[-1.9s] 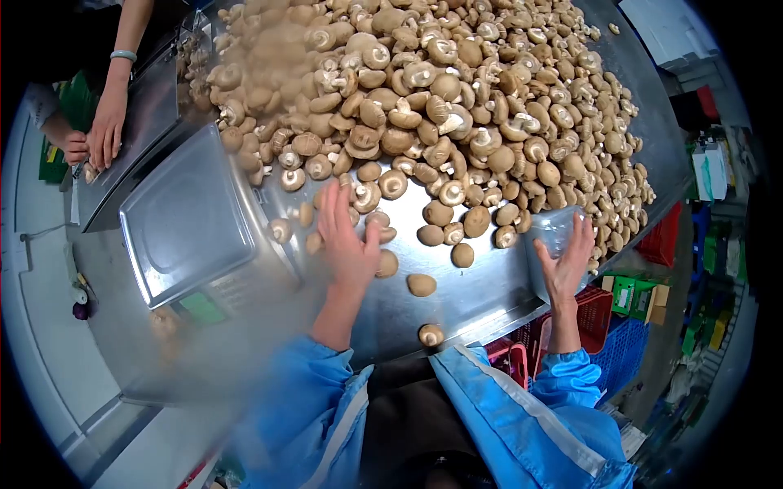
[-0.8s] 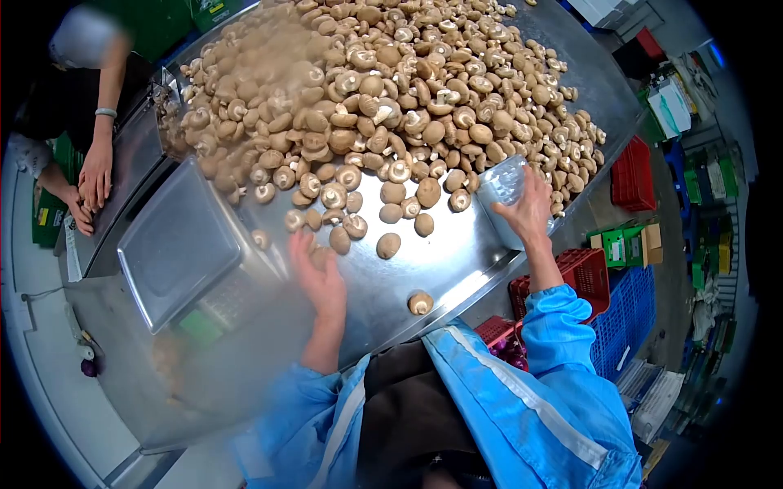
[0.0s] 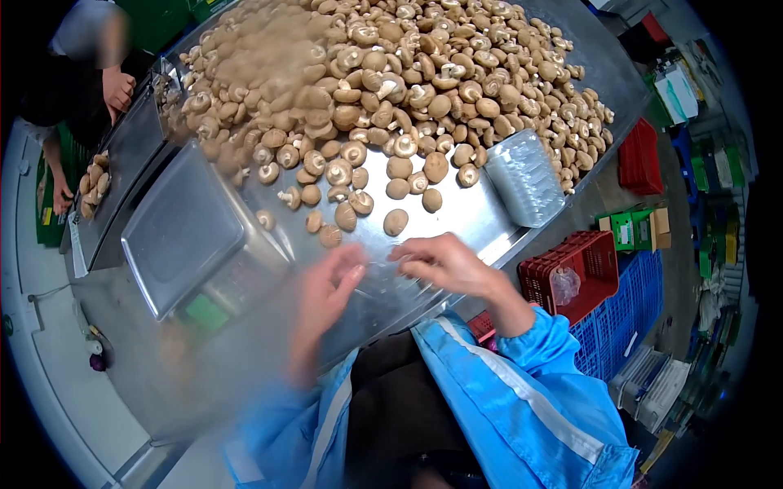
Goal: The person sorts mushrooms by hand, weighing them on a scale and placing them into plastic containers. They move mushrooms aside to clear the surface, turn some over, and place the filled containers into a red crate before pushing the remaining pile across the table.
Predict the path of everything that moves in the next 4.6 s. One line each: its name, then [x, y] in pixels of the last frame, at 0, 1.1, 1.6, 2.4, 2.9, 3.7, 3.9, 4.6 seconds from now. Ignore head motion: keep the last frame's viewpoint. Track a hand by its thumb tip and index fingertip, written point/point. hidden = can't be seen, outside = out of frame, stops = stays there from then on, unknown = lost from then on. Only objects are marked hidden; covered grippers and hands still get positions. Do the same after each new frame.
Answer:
clear plastic tray: [382, 275] [339, 163] [334, 186] [200, 244] [205, 243] [195, 240] stops
brown mushroom: hidden hidden hidden [184, 194] [184, 194] [182, 202] [173, 200] [280, 294]
left hand: [359, 272]/[358, 250] [303, 169]/[299, 160] [304, 222]/[288, 195] [181, 284]/[176, 261] [170, 288]/[162, 269] [171, 218]/[179, 191] [160, 211]/[163, 192] [260, 308]/[247, 282]
right hand: [406, 269]/[393, 256] [377, 157]/[372, 146] [391, 189]/[383, 167] [238, 225]/[227, 201] [246, 203]/[239, 179] [286, 208]/[276, 198] [298, 217]/[287, 209] [256, 284]/[255, 280]

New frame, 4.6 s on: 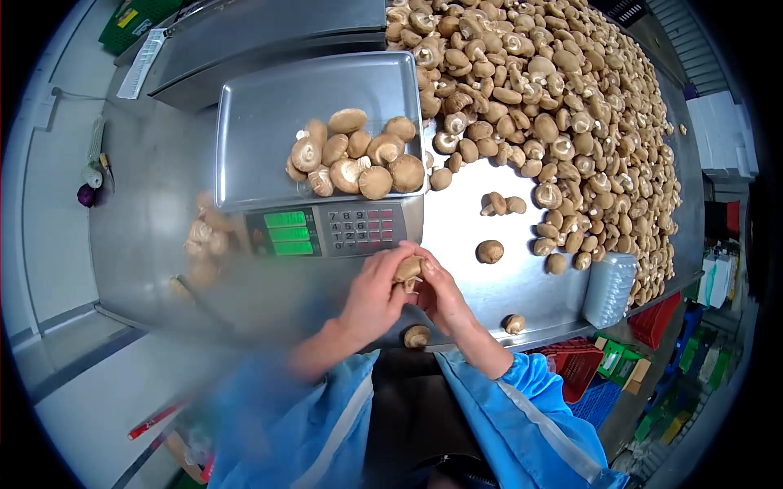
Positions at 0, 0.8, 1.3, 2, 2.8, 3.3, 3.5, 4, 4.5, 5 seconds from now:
clear plastic tray: hidden hidden hidden hidden hidden hidden [625, 318] [521, 322] [528, 293] [568, 222]
brown mushroom: [416, 336] [421, 340] [445, 299] hidden hidden hidden hidden hidden hidden hidden
brown mushroom: [407, 270] [444, 274] [444, 274] hidden hidden hidden hidden hidden hidden hidden
brown mushroom: [514, 324] [533, 336] [526, 319] [544, 282] hidden hidden hidden hidden hidden hidden
left hand: [401, 281]/[411, 250] [426, 351]/[424, 315] [455, 296]/[443, 267] [454, 292]/[450, 274] [479, 306]/[480, 294] [480, 307]/[481, 297] [479, 309]/[479, 298] [495, 302]/[492, 292] [502, 282]/[494, 274] [542, 199]/[543, 200]
right hand: [427, 260]/[403, 246] [519, 329]/[530, 311] [517, 324]/[531, 305] [601, 313]/[630, 306] [597, 312]/[631, 300] [600, 314]/[628, 305] [610, 322]/[631, 313] [538, 320]/[532, 314] [541, 310]/[540, 298] [582, 241]/[576, 235]

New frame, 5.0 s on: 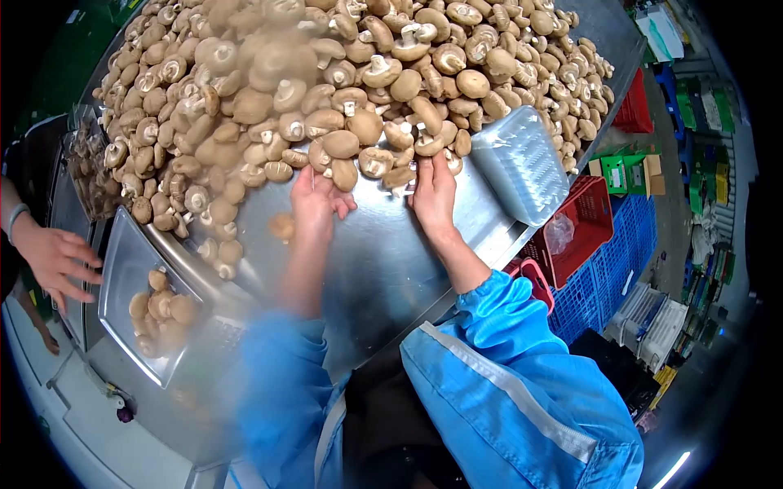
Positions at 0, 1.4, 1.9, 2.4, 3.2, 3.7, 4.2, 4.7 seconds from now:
clear plastic tray: [373, 165] [178, 300] [159, 311] stops
brown mushroom: hidden hidden hidden [457, 132] [294, 244] [140, 305] hidden hidden
brown mushroom: hidden [298, 253] [298, 253] [298, 253] [291, 265] [141, 327] hidden hidden
left hand: [327, 168]/[334, 163] [172, 323]/[164, 312] [163, 349]/[151, 340] [289, 283]/[261, 260] [297, 274]/[288, 265] [161, 328]/[132, 323] [156, 330]/[127, 327] [153, 354]/[130, 353]
right hand: [423, 158]/[414, 154] [205, 287]/[200, 256] [318, 180]/[310, 143] [450, 136]/[457, 106] [302, 260]/[290, 222] [158, 311]/[126, 294] [163, 329]/[136, 300] [293, 256]/[275, 234]

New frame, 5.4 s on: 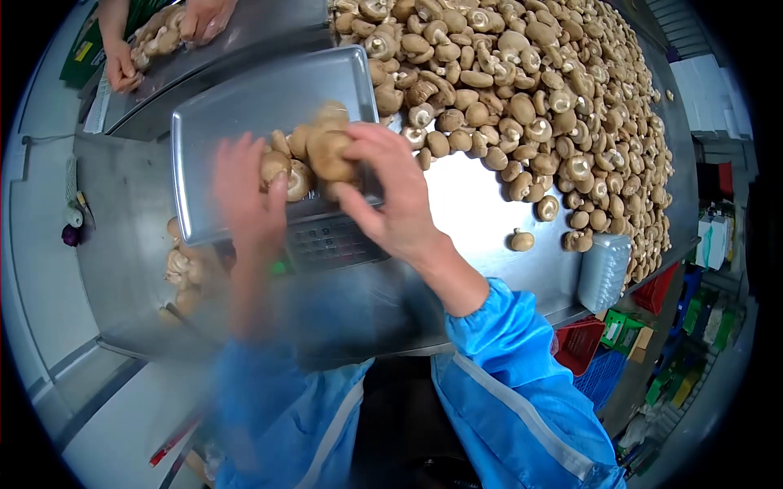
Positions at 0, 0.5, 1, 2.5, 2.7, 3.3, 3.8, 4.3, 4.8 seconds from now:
clear plastic tray: hidden hidden hidden hidden [613, 264] [532, 331] [507, 293] [538, 165] [539, 186]
brown mushroom: [330, 153] [301, 161] [301, 161] hidden hidden hidden hidden hidden hidden
left hand: [278, 177]/[260, 141] [242, 184]/[222, 153] [176, 250]/[168, 230] [500, 336]/[508, 331] [502, 340]/[510, 336] [494, 320]/[496, 302] [468, 286]/[467, 277] [505, 152]/[508, 153] [498, 181]/[502, 177]
right hand: [344, 185]/[347, 148] [335, 186]/[331, 142] [539, 253]/[540, 259] [593, 287]/[631, 273] [592, 288]/[628, 273] [547, 328]/[543, 309] [532, 301]/[534, 285] [555, 180]/[550, 176] [566, 205]/[557, 195]

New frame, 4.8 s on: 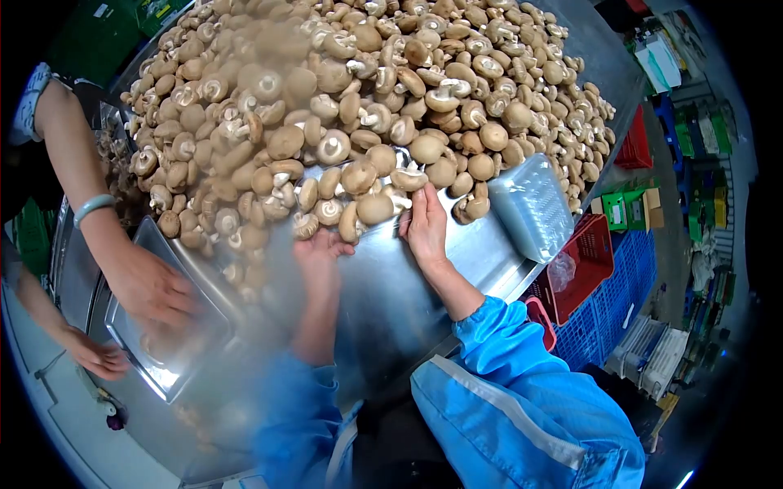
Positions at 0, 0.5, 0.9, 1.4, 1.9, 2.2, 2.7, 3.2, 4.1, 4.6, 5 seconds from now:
clear plastic tray: [361, 202] [321, 264] [200, 335] [178, 344] [174, 338] stops
brown mushroom: hidden [295, 346] [295, 346] [295, 346] [295, 346] [295, 346] [295, 346] [292, 350] [305, 315] [210, 329] [153, 334]
left hand: [323, 225]/[328, 215] [298, 307]/[262, 277] [195, 379]/[169, 350] [167, 378]/[159, 361] [149, 396]/[141, 379] [163, 356]/[137, 343] [151, 406]/[139, 397] [148, 402]/[136, 395] [296, 335]/[279, 313] [163, 343]/[147, 329] [167, 348]/[149, 335]
right hand: [418, 188]/[403, 185] [393, 239]/[372, 230] [236, 315]/[225, 290] [204, 337]/[191, 303] [256, 331]/[245, 303] [260, 332]/[246, 312] [287, 339]/[267, 323] [293, 361]/[281, 349] [301, 312]/[299, 309] [294, 317]/[291, 317] [307, 317]/[303, 313]

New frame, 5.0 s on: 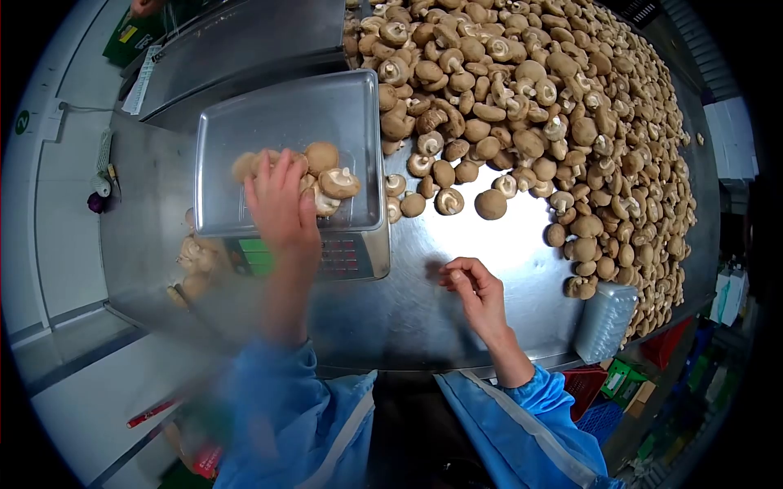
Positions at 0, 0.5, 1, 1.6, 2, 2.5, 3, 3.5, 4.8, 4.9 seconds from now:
clear plastic tray: hidden hidden hidden hidden hidden hidden [602, 328] [472, 311] [516, 169] [512, 166]
left hand: [304, 190]/[301, 162] [284, 196]/[274, 168] [307, 245]/[306, 220] [409, 307]/[415, 293] [446, 330]/[456, 321] [451, 336]/[459, 331] [442, 320]/[450, 308] [443, 291]/[447, 286] [484, 165]/[489, 156] [482, 163]/[487, 155]
right hand: [453, 273]/[447, 267] [447, 278]/[443, 273] [561, 267]/[573, 250] [597, 327]/[632, 316] [596, 328]/[632, 317] [596, 328]/[631, 320] [590, 333]/[614, 319] [509, 313]/[497, 290] [545, 184]/[540, 181] [544, 182]/[540, 180]

